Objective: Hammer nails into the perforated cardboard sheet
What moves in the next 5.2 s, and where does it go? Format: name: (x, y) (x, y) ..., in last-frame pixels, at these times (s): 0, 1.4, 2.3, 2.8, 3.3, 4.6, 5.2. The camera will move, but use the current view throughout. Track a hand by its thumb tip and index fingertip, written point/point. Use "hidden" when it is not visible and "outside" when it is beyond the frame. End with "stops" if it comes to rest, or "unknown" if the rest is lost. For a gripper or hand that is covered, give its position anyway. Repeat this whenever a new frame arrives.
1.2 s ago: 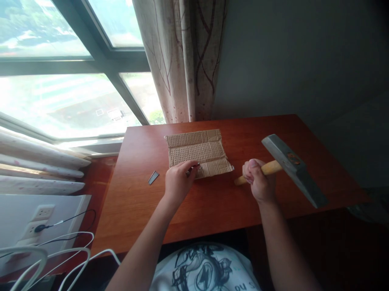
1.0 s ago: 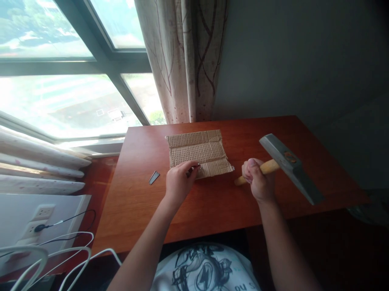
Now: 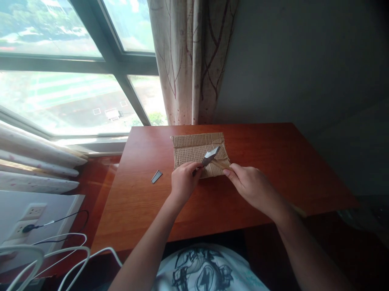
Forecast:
hammer with wooden handle: (220, 164) (219, 165) (222, 162) (218, 164) (218, 165) (229, 160) (281, 164)
right hand: (226, 171)/(234, 180) (225, 171)/(234, 181) (228, 170)/(235, 181) (224, 172)/(232, 182) (222, 173)/(231, 183) (227, 169)/(234, 176) (257, 158)/(257, 173)

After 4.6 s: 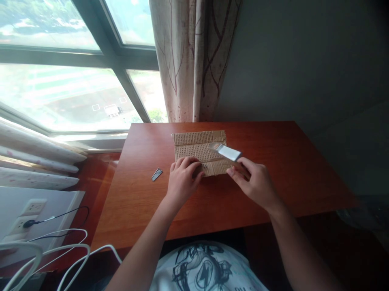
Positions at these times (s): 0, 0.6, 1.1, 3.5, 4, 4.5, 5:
hammer with wooden handle: (231, 158) (286, 164) (289, 170) (285, 174) (261, 169) (241, 165) (224, 162)
left hand: (201, 172)/(202, 166) (200, 172)/(202, 166) (158, 172)/(157, 168) (201, 165)/(201, 164) stops
right hand: (230, 168)/(236, 175) (260, 157)/(259, 172) (261, 161)/(259, 177) (256, 163)/(256, 179) unknown

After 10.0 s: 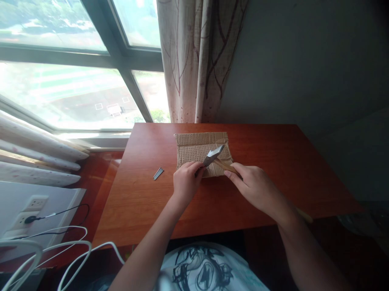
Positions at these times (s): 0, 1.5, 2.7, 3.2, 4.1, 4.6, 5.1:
hammer with wooden handle: (222, 164) (223, 164) (226, 162) (221, 165) (218, 165) (217, 165) (273, 158)
right hand: (226, 172)/(233, 181) (227, 172)/(232, 181) (229, 171)/(233, 179) (224, 173)/(230, 181) (222, 173)/(227, 180) (222, 173)/(227, 181) (252, 155)/(252, 165)

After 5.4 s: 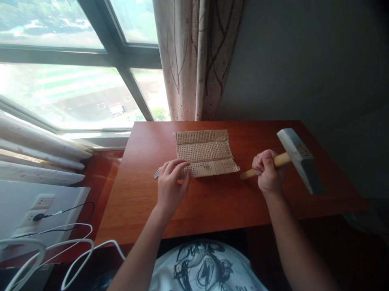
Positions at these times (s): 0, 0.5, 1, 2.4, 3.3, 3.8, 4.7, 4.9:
hammer with wooden handle: (288, 158) (293, 159) (295, 157) (291, 162) (291, 162) (288, 161) (227, 158) (222, 160)
small steel nail: hidden (159, 173) (159, 171) (199, 163) (201, 163) stops
left hand: (188, 171)/(190, 166) (159, 175)/(158, 175) (162, 173)/(160, 175) (199, 165)/(199, 165) stops
right hand: (266, 151)/(262, 165) (270, 157)/(268, 168) (272, 153)/(270, 168) (266, 157)/(266, 170) (266, 156)/(266, 171) (265, 157)/(265, 170) (227, 165)/(237, 172) (224, 167)/(233, 173)

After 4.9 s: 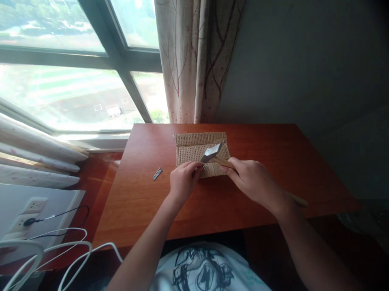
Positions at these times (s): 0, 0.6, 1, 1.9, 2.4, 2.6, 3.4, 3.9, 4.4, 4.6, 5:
hammer with wooden handle: (221, 162) (218, 164) (219, 164) (219, 162) (213, 165) (217, 165) (281, 160) (293, 165) (299, 169) stops
left hand: (200, 168)/(202, 167) (199, 168)/(200, 170) (199, 170)/(200, 167) (199, 173)/(200, 167) (200, 173)/(200, 167) (199, 173)/(200, 167) (199, 173)/(200, 167) (181, 169)/(183, 162) (159, 175)/(158, 176) stops
right hand: (223, 168)/(232, 174) (220, 170)/(229, 177) (220, 171)/(228, 177) (219, 169)/(229, 176) (217, 171)/(224, 177) (217, 171)/(224, 177) (260, 153)/(262, 169) (269, 158)/(268, 176) (272, 159)/(272, 178) stops

